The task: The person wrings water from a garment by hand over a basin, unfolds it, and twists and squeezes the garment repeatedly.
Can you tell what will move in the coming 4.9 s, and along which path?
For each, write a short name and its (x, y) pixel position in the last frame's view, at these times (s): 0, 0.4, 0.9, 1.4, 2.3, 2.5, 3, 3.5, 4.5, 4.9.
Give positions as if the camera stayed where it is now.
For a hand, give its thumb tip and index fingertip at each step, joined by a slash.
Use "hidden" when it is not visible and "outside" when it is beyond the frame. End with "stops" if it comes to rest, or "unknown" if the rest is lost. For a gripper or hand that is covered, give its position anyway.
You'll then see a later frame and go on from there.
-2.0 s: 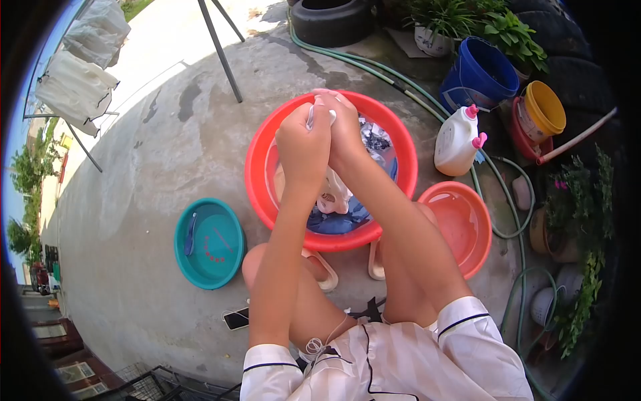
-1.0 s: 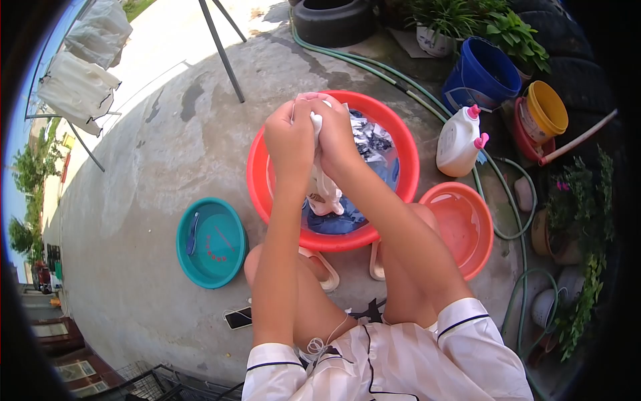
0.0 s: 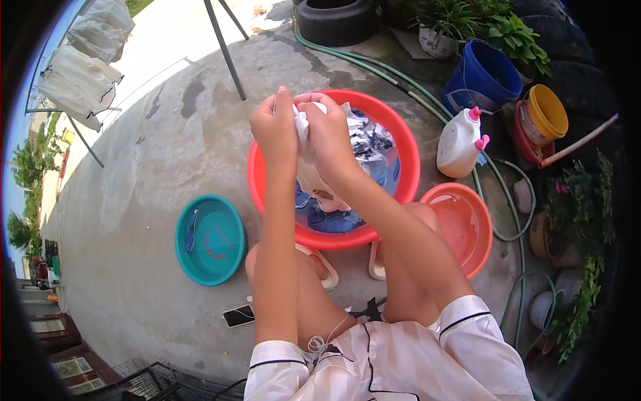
white garment with dark print: (309, 162) (333, 159) (320, 139) (327, 108) (310, 163) (326, 166) (314, 165) (316, 163) (343, 191) (319, 170)
left hand: (288, 88)/(300, 106) (352, 110)/(335, 115) (267, 84)/(287, 88) (330, 103)/(341, 110) (274, 89)/(289, 103) (304, 89)/(313, 108) (283, 82)/(296, 98) (283, 83)/(297, 95) (336, 100)/(334, 119) (300, 88)/(305, 106)
right hand: (303, 105)/(297, 101) (346, 77)/(337, 73) (340, 67)/(332, 67) (328, 72)/(324, 74) (301, 99)/(295, 96) (320, 89)/(312, 86) (304, 97)/(293, 91) (310, 95)/(298, 89) (329, 89)/(320, 84) (313, 98)/(303, 92)

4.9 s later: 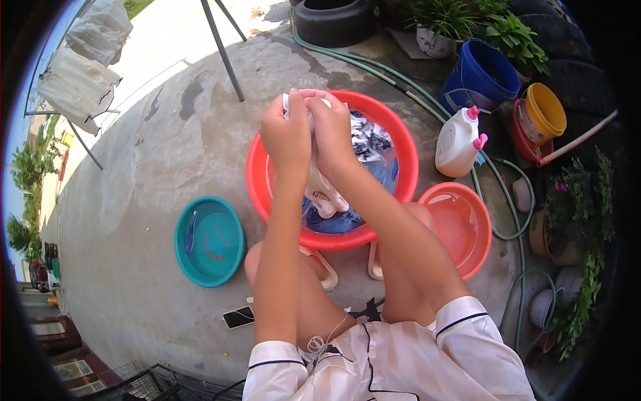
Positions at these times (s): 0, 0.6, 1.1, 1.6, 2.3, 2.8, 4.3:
white garment with dark print: (317, 172) (312, 174) (306, 168) (333, 180) (320, 166) (334, 182) (312, 167)
left hand: (296, 90)/(302, 108) (290, 93)/(298, 109) (282, 94)/(295, 109) (316, 103)/(324, 121) (296, 100)/(307, 118) (317, 107)/(327, 126) (282, 95)/(295, 113)
right hand: (310, 100)/(300, 95) (307, 102)/(299, 98) (303, 103)/(294, 98) (325, 93)/(316, 87) (315, 96)/(308, 92) (323, 93)/(316, 89) (305, 101)/(298, 97)

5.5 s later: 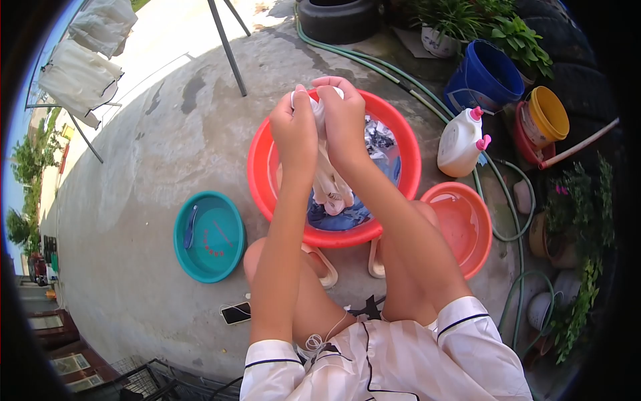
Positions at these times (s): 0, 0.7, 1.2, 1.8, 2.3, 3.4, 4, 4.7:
white garment with dark print: (324, 160) (312, 161) (326, 162) (332, 167) (339, 176) (330, 169) (325, 166) (333, 169)
left hand: (299, 90)/(309, 109) (284, 88)/(297, 108) (303, 91)/(312, 113) (309, 94)/(316, 118) (323, 99)/(326, 119) (308, 95)/(317, 117) (305, 94)/(315, 114) (317, 96)/(322, 120)
right hand: (322, 90)/(315, 86) (308, 98)/(301, 95) (323, 88)/(314, 85) (328, 88)/(319, 85) (328, 87)/(320, 84) (326, 86)/(317, 80) stops

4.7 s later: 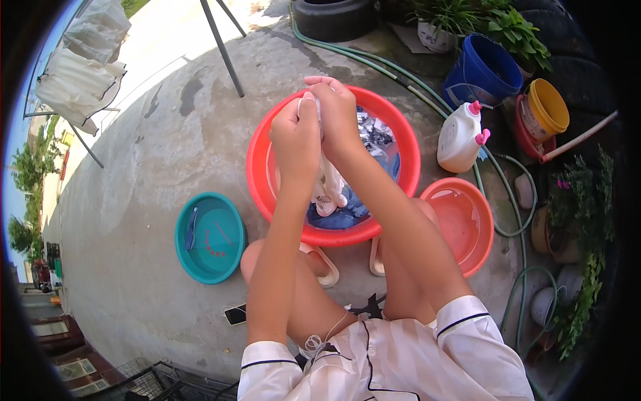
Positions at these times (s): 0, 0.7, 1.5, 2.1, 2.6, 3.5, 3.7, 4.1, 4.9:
white garment with dark print: (327, 170) (338, 174) (318, 162) (324, 166) (338, 180) (303, 157) (306, 162) (309, 162) (303, 166)
left hand: (307, 97)/(314, 121) (317, 98)/(320, 122) (294, 94)/(304, 113) (304, 95)/(310, 118) (326, 99)/(327, 123) (262, 89)/(277, 109) (277, 89)/(290, 106) (283, 89)/(295, 105) (277, 90)/(290, 101)
right hand: (314, 89)/(307, 82) (325, 82)/(317, 77) (314, 88)/(305, 86) (318, 86)/(311, 81) (329, 82)/(320, 78) (294, 99)/(287, 93) (295, 99)/(288, 94) (302, 92)/(292, 88) (294, 103)/(288, 96)

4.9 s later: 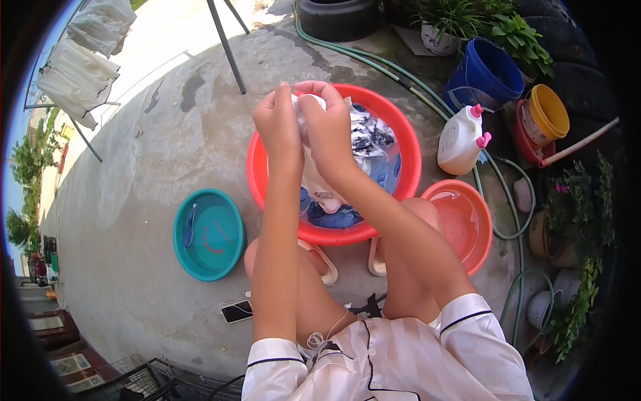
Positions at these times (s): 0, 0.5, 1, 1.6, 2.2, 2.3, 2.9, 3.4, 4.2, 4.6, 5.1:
white garment with dark print: (311, 162) (308, 165) (322, 159) (326, 160) (329, 162) (315, 162) (310, 159) (322, 156) (317, 161) (317, 160) (335, 161)
left hand: (286, 85)/(299, 97) (281, 84)/(294, 101) (303, 90)/(314, 112) (309, 89)/(317, 111) (312, 89)/(321, 114) (292, 81)/(305, 102) (287, 81)/(302, 99) (303, 85)/(316, 101) (297, 84)/(311, 102) (295, 84)/(308, 103) (319, 87)/(328, 111)
right hand: (303, 99)/(298, 92) (303, 98)/(296, 91) (321, 88)/(315, 84) (326, 86)/(313, 80) (327, 86)/(312, 79) (309, 96)/(297, 86) (307, 95)/(295, 85) (319, 88)/(307, 79) (308, 90)/(299, 82) (310, 89)/(298, 82) (333, 82)/(319, 76)

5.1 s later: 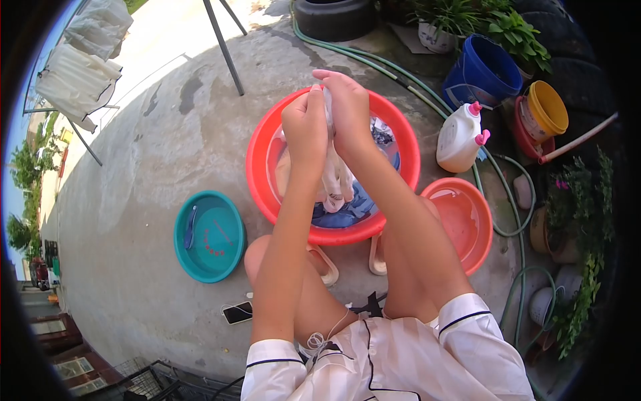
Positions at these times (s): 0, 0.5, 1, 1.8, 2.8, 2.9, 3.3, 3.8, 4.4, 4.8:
white garment with dark print: (332, 160) (335, 168) (334, 167) (320, 160) (340, 166) (333, 163) (331, 165) (321, 161) (325, 163) (314, 163)
left hand: (314, 87)/(324, 110) (318, 90)/(327, 115) (315, 91)/(324, 113) (295, 88)/(310, 107) (323, 92)/(330, 119) (315, 91)/(323, 116) (309, 92)/(319, 116) (297, 87)/(312, 108) (302, 89)/(314, 110) (289, 86)/(305, 101)
right hand: (328, 81)/(315, 75) (328, 81)/(315, 75) (325, 83)/(312, 76) (315, 88)/(301, 83) (330, 81)/(317, 75) (325, 85)/(312, 79) (322, 84)/(309, 79) (315, 89)/(301, 84) (315, 88)/(302, 82) (307, 91)/(293, 88)

